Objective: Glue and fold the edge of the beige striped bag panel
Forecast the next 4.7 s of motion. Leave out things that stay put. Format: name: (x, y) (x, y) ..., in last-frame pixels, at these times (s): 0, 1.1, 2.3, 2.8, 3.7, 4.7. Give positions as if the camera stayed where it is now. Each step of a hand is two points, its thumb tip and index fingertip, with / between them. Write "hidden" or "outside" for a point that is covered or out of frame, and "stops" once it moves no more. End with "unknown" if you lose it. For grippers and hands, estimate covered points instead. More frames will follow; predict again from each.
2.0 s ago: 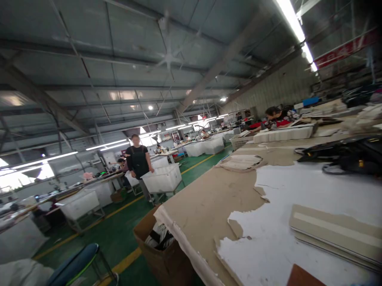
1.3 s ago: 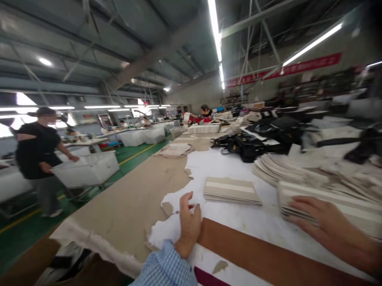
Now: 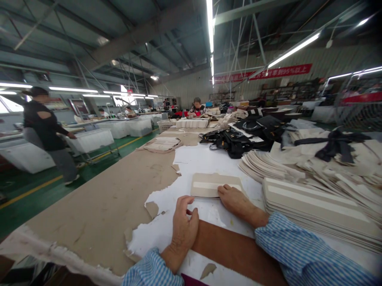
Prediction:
beige striped bag panel: (217, 186) outside hidden (276, 280) outside outside
glue bottle with green nozzle: hidden hidden outside outside (263, 243) (239, 225)
left hand: (193, 211)/(194, 200) outside unknown
right hand: (223, 196)/(221, 197) outside unknown

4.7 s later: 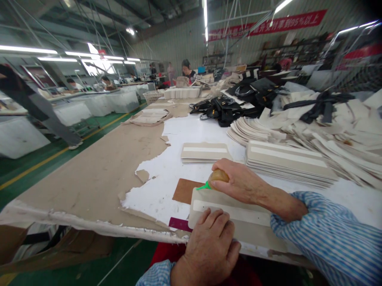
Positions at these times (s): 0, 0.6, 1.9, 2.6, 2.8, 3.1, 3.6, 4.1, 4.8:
glue bottle with green nozzle: (217, 179) (214, 177) (224, 174) (234, 176) (242, 177) (250, 178) (272, 182) (298, 186) (284, 183)
right hand: (215, 180)/(213, 173) (212, 179)/(211, 172) (223, 176)/(225, 172) (233, 176)/(235, 173) (240, 176)/(241, 173) (248, 176)/(249, 175) (270, 182)/(268, 179) (294, 183)/(290, 181) (280, 183)/(276, 179)

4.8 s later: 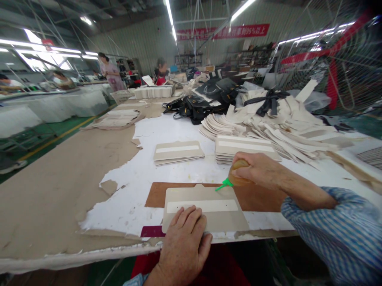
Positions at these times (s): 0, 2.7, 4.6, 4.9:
glue bottle with green nozzle: (240, 173) (358, 166) stops
cream fabric strip: hidden hidden (301, 123) (321, 107)
right hand: (238, 173)/(235, 170) (320, 148)/(319, 145) (310, 125)/(306, 127) (331, 103)/(323, 106)

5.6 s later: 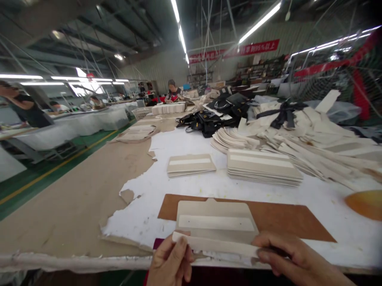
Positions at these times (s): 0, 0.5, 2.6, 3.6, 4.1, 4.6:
cream fabric strip: (216, 245) (219, 212) (206, 192) (213, 186) (214, 186) (216, 189)
left hand: (189, 238)/(186, 238) (184, 211)/(183, 218) (180, 190)/(178, 194) (193, 186)/(191, 189) (196, 185)/(193, 189) (195, 188)/(192, 191)
right hand: (256, 247)/(257, 261) (250, 207)/(256, 218) (229, 192)/(234, 197) (236, 183)/(238, 189) (239, 186)/(241, 192) (241, 188)/(244, 194)

